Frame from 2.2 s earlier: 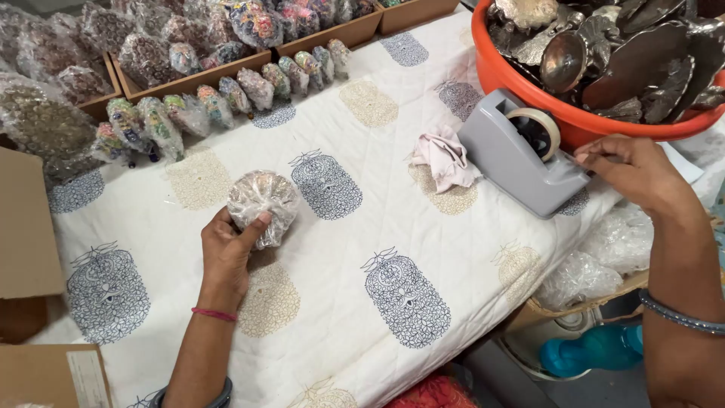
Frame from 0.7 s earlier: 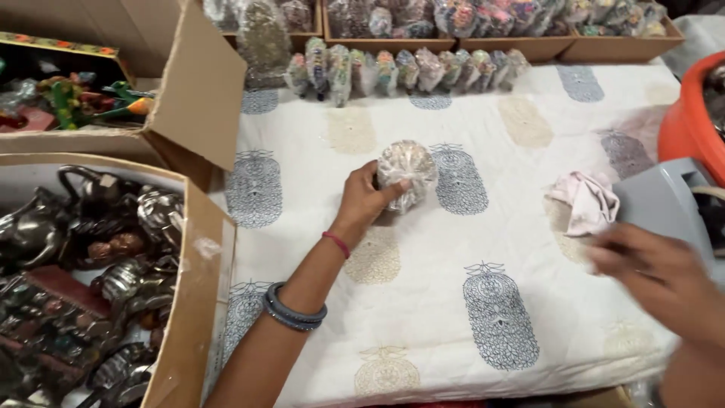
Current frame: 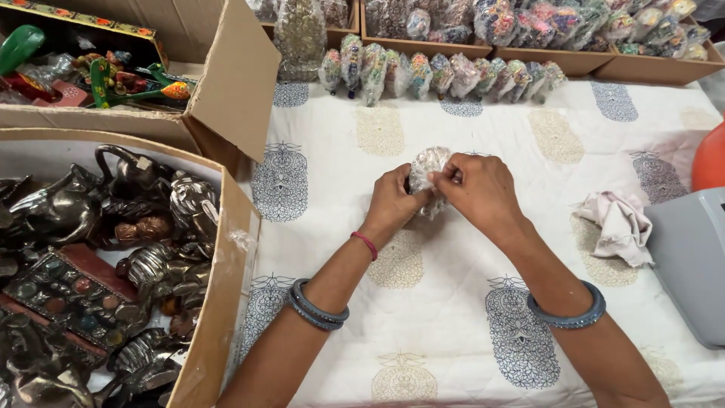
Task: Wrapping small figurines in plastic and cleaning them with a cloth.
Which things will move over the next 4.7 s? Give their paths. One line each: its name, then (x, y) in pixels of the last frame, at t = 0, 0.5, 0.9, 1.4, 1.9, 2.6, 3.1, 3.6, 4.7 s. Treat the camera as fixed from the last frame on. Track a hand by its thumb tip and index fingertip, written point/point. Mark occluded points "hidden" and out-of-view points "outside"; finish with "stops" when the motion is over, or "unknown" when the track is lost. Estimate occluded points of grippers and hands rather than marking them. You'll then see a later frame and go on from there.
right hand: (433, 175)/(447, 179) (443, 179)/(454, 179) (444, 186)/(465, 172) (482, 169)/(464, 160) (453, 188)/(462, 162) outside outside outside (479, 162)/(476, 170)

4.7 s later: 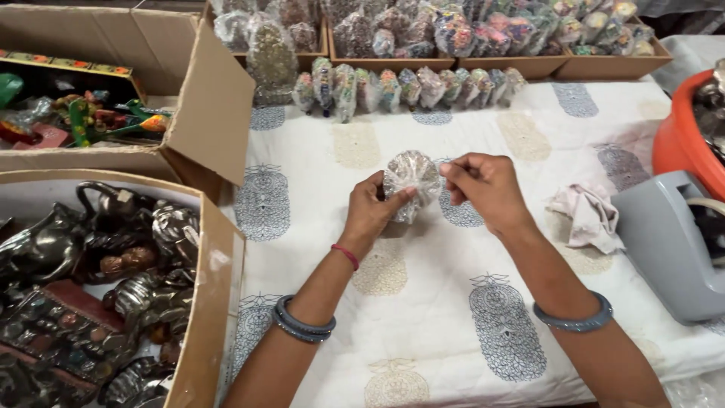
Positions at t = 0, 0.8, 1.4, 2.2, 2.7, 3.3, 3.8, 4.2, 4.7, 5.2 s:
plastic-wrapped fan-shaped metal figurine: (411, 184) (405, 179) (402, 179) (381, 164) (384, 158) (393, 153) (391, 152) (389, 153) (399, 162) (401, 163)
left hand: (414, 190)/(407, 186) (406, 186)/(394, 192) (405, 186)/(396, 188) (381, 166)/(377, 163) (376, 158)/(377, 157) (404, 189)/(389, 157) (400, 182)/(387, 159) (398, 179)/(384, 154) (408, 186)/(394, 161) (406, 186)/(395, 163)
right hand: (447, 169)/(446, 176) (420, 171)/(418, 175) (412, 174)/(424, 170) (413, 174)/(428, 162) (392, 190)/(403, 178) (414, 170)/(408, 174) (414, 171)/(407, 176) (612, 215)/(611, 207) outside outside

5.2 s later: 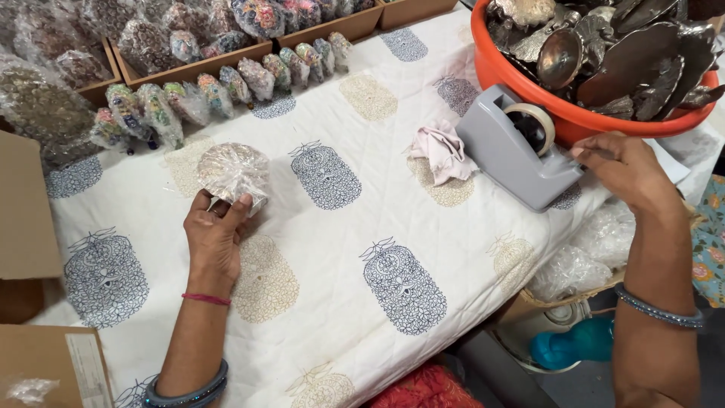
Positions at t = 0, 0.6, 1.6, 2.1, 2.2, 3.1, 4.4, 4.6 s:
plastic-wrapped fan-shaped metal figurine: (233, 177) (232, 176) (237, 176) (230, 176) (231, 179) (251, 186) stops
left hand: (248, 199)/(230, 178) (245, 196)/(227, 178) (236, 194)/(228, 180) (223, 190)/(230, 184) (226, 188)/(233, 188) (242, 195)/(249, 197) (221, 185)/(227, 180) (229, 192)/(237, 181)
right hand: (578, 155)/(578, 152) (614, 172)/(613, 175) (287, 215)/(295, 204) (247, 205)/(255, 193) (249, 207)/(257, 195) (262, 207)/(262, 190) (267, 184)/(263, 176) (267, 190)/(264, 181)

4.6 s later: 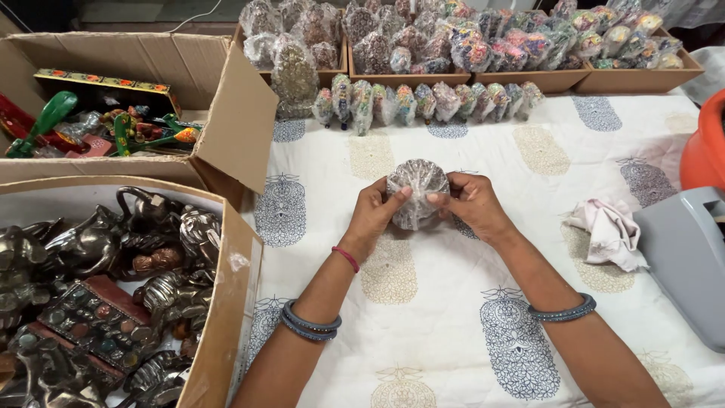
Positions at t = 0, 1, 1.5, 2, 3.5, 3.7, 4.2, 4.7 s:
plastic-wrapped fan-shaped metal figurine: (418, 193) (431, 179) (430, 179) (429, 179) (414, 201) (413, 195) (404, 201) (391, 203)
left hand: (408, 189)/(410, 182) outside/(484, 390) unknown
right hand: (432, 199)/(430, 190) (442, 185)/(440, 179) (441, 185)/(438, 181) (440, 182)/(438, 179) (431, 196)/(425, 192) (431, 193)/(425, 188) (421, 199)/(418, 197) (410, 205)/(401, 198)

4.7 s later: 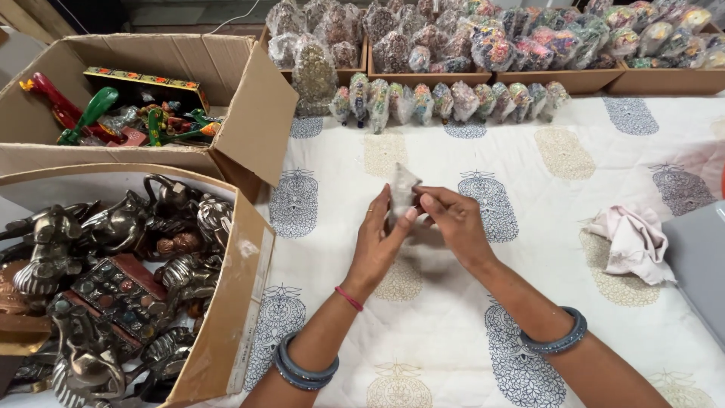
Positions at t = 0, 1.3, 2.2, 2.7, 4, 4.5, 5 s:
plastic-wrapped fan-shaped metal figurine: (403, 197) (397, 210) (459, 196) (539, 142) (570, 63) stops
left hand: (410, 214)/(391, 186) (388, 201)/(393, 202) (390, 206)/(389, 194) (433, 180)/(437, 180) (442, 183)/(443, 189) stops
right hand: (423, 200)/(414, 193) (429, 199)/(426, 187) (455, 185)/(452, 179) (537, 153)/(538, 144) (595, 91)/(607, 74) (586, 100)/(585, 101) (587, 105)/(596, 98)

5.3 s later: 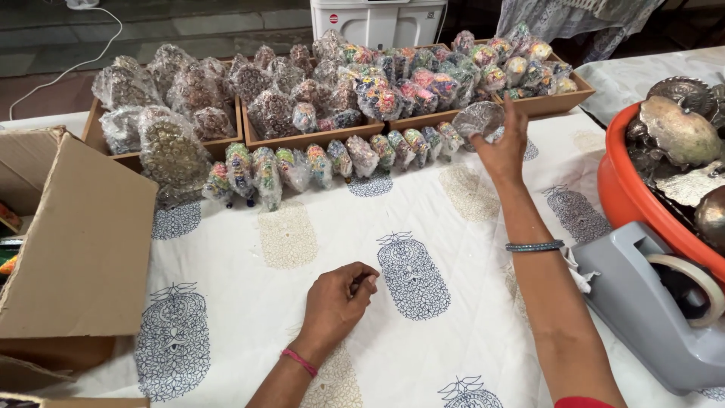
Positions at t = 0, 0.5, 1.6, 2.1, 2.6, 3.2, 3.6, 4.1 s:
plastic-wrapped fan-shaped metal figurine: (478, 122) (479, 121) (477, 122) (489, 136) stops
small oval metal dish: (713, 219) (713, 219) (713, 219) (713, 219) (713, 219) (713, 219) (710, 197) outside
left hand: (373, 280)/(376, 279) (373, 279)/(376, 278) (373, 277)/(376, 276) (378, 284)/(381, 282) (368, 292)/(372, 282) stops
right hand: (475, 135)/(508, 94) (476, 132)/(500, 96) (471, 139)/(516, 101) (490, 192)/(491, 187) (489, 302)/(475, 279) outside outside outside

